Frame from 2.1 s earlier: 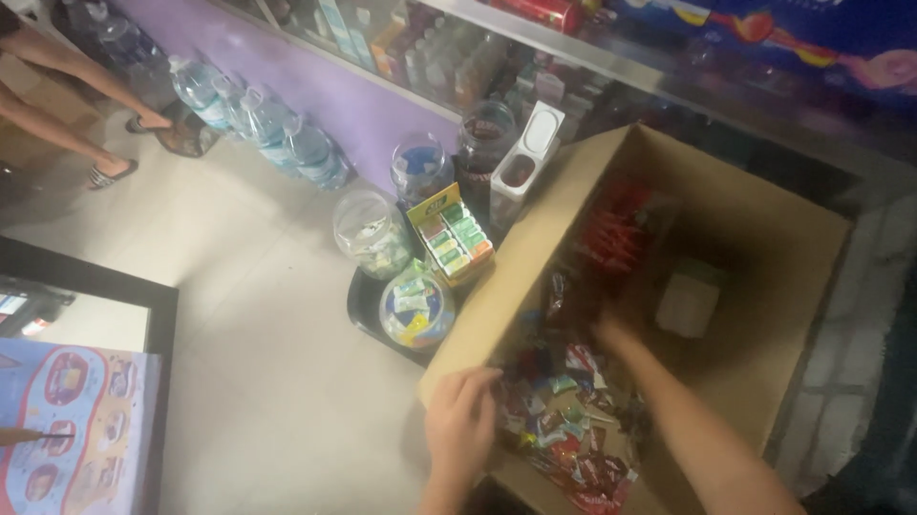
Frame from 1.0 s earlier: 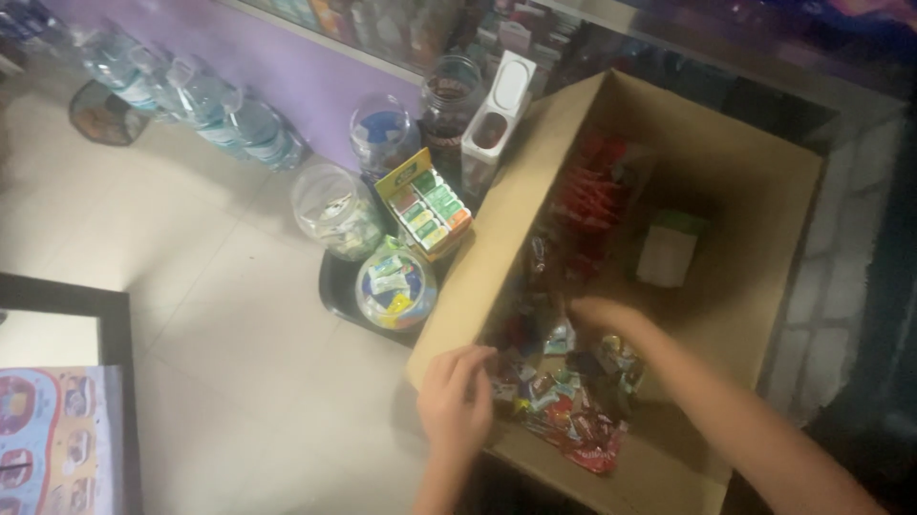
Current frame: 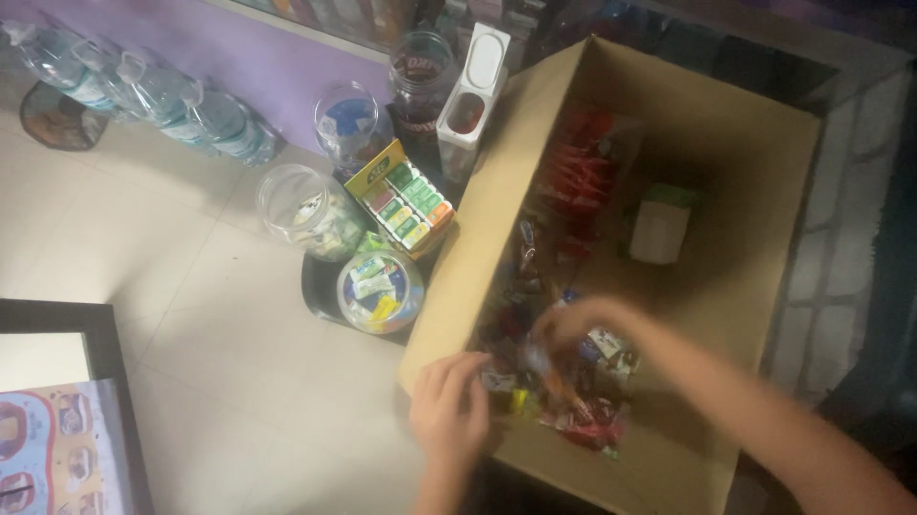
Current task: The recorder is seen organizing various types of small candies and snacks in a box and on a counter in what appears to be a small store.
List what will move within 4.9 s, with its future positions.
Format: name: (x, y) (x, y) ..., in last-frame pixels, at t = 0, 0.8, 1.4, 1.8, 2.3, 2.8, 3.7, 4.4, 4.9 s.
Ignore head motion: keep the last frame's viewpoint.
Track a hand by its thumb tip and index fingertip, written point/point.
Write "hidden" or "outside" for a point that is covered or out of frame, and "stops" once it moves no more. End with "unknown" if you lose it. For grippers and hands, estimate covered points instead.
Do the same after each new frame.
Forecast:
red snack packet: (585, 423) (585, 423) (547, 360) (566, 250) (559, 305) (571, 246) hidden hidden hidden
left hand: (474, 376)/(481, 359) (471, 370)/(480, 351) (472, 370)/(479, 354) (473, 373)/(482, 358) (495, 355)/(482, 330) (565, 272)/(541, 246) (558, 275)/(556, 251) (465, 353)/(465, 337) (408, 389)/(405, 371)
right hand: (549, 353)/(532, 346) (546, 320)/(557, 321) (562, 358)/(543, 359) (575, 246)/(557, 241) (564, 284)/(573, 288) (595, 248)/(583, 236) (582, 202)/(583, 192) (563, 201)/(574, 206) (575, 202)/(581, 211)

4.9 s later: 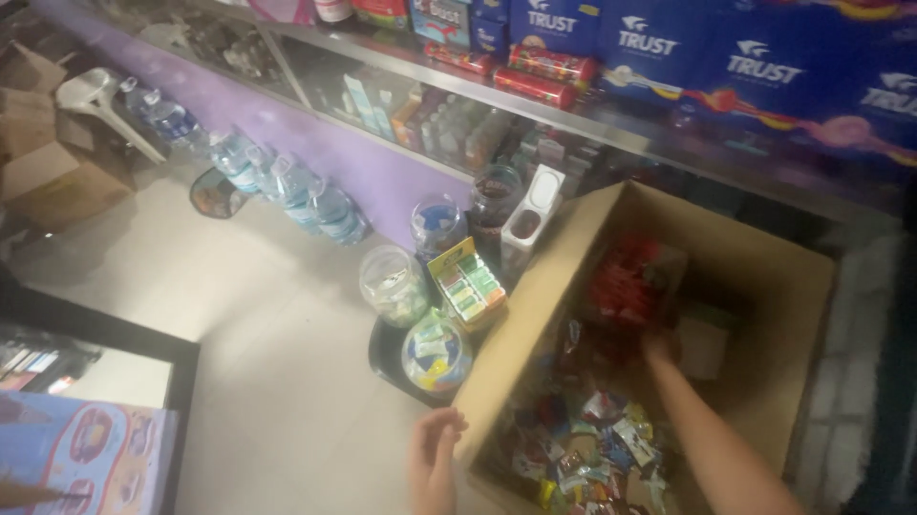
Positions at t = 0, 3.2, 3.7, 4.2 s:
large open cardboard box: (648, 365) (596, 319) (583, 315) (581, 340)
tray of red snack packets: (630, 286) (581, 277) stops
right hand: (643, 315)/(649, 326) (716, 376)/(740, 348) (706, 377)/(731, 349) (706, 411)/(728, 382)

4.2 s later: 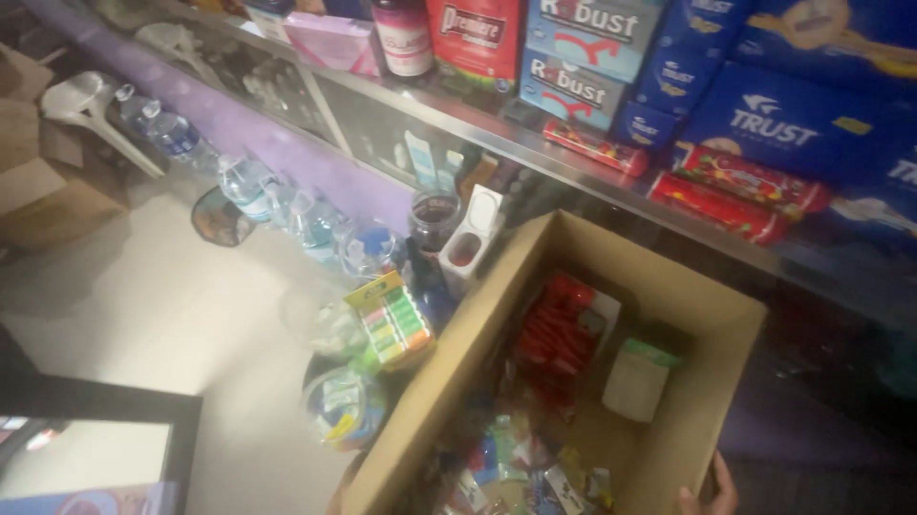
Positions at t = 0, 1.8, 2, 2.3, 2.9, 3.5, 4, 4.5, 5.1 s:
small white wrapped candy: hidden hidden hidden hidden hidden (488, 455) (501, 431) (496, 395) hidden
small white wrapped candy: hidden hidden hidden hidden hidden (493, 487) (486, 477) (464, 463) (426, 458)
right hand: (688, 480)/(711, 446) (565, 426)/(541, 411) (554, 432)/(531, 417) (534, 462)/(508, 463) (552, 506)/(536, 501) (502, 480)/(497, 479) (506, 435)/(502, 454) (503, 382)/(495, 380) (331, 301)/(324, 294)

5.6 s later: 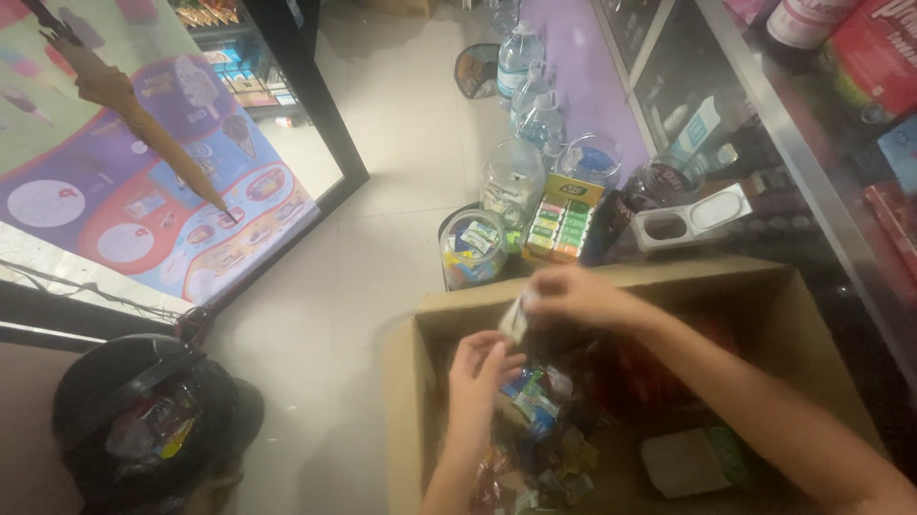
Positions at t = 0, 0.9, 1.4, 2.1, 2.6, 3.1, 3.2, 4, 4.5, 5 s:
green and yellow lollipop: hidden hidden hidden (579, 335) (623, 313) (685, 291) (697, 290) (795, 316) hidden hidden
yellow Tic Tac display box: (563, 220) (563, 220) (563, 220) (563, 220) (563, 220) (589, 199) (586, 203) (596, 189) (704, 340) (681, 453)
small white and green carton: (693, 461) (693, 461) (693, 461) (693, 461) (693, 461) (693, 461) (693, 461) (693, 461) (699, 466) (721, 449)
left hand: (498, 345)/(498, 338) (472, 348)/(474, 337) (463, 350)/(466, 339) (482, 349)/(486, 340) (530, 368)/(531, 357) (613, 247)/(574, 185) (614, 242)/(572, 172) (607, 222)/(561, 144) (703, 379)/(664, 262) (679, 490)/(654, 390)
right hand: (529, 309)/(524, 306) (539, 341)/(534, 340) (498, 441)/(494, 419) (579, 353)/(570, 321) (623, 329)/(621, 300) (678, 303)/(683, 278) (690, 302)/(695, 278) (788, 325)/(798, 300) (709, 429)/(714, 432) (744, 427)/(741, 431)

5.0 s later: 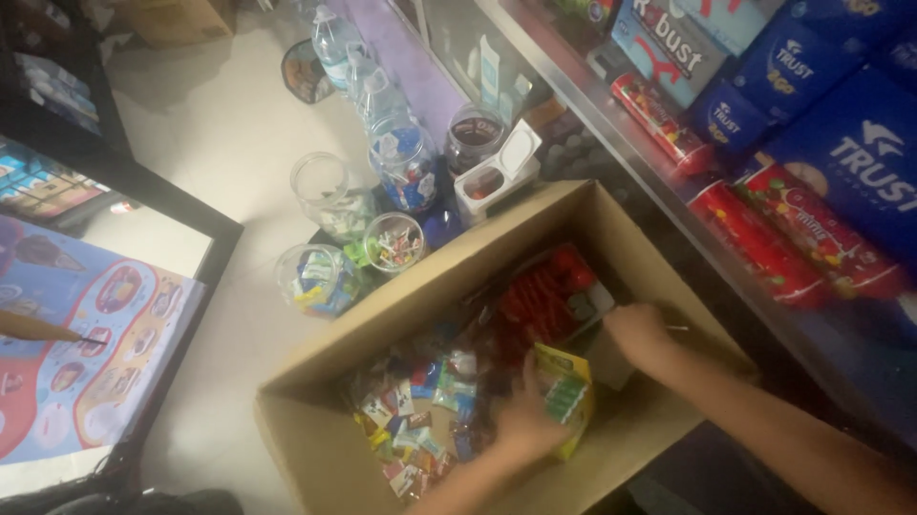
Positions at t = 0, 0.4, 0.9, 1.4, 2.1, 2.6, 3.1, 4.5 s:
green and yellow lollipop: hidden hidden hidden hidden hidden (487, 325) (406, 251) hidden
yellow Tic Tac display box: (562, 395) (559, 372) (562, 366) (579, 382) (567, 378) (576, 373) stops
red candy tube: (820, 229) (820, 229) (820, 229) (820, 229) (820, 229) (820, 229) hidden (802, 184)
left hand: (570, 429)/(524, 347) (576, 401)/(524, 357) (588, 383)/(541, 369) (583, 369)/(557, 356) (531, 369)/(518, 348) (469, 412)/(461, 390) (355, 395)/(352, 378) (656, 375)/(661, 356)
right hand: (624, 328)/(624, 332) (622, 336)/(624, 337) (600, 330)/(603, 332) (606, 334)/(609, 335) (587, 340)/(587, 336) (495, 326)/(476, 320) (399, 248)/(403, 235) (855, 240)/(894, 197)

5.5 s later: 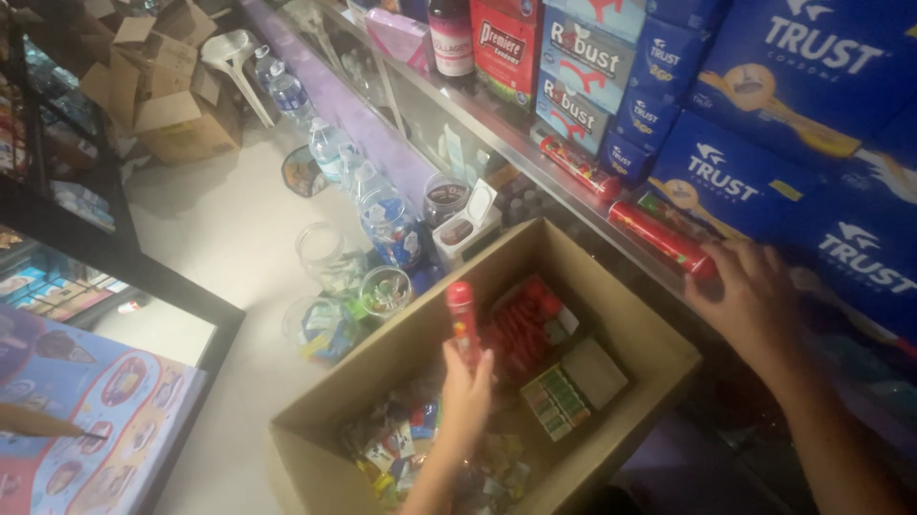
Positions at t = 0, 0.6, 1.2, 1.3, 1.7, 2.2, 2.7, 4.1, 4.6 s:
red candy tube: (463, 323) (484, 339) (544, 358) (546, 359) (542, 361) (542, 364) (546, 344) (569, 337) (554, 322)
red candy tube: (662, 239) (591, 292) (562, 301) (562, 299) (547, 307) (534, 317) (534, 292) (600, 321) (612, 326)
left hand: (490, 352)/(476, 341) (491, 357)/(480, 349) (523, 371)/(525, 342) (522, 368)/(525, 341) (519, 371)/(522, 345) (520, 374)/(522, 346) (526, 359)/(529, 334) (569, 345)/(559, 329) (553, 329)/(543, 320)
right hand: (688, 279)/(706, 245) (598, 275)/(606, 260) (558, 287)/(570, 276) (557, 285)/(566, 271) (544, 304)/(542, 280) (527, 316)/(524, 291) (522, 296)/(522, 269) (609, 315)/(611, 289) (612, 314)/(610, 291)

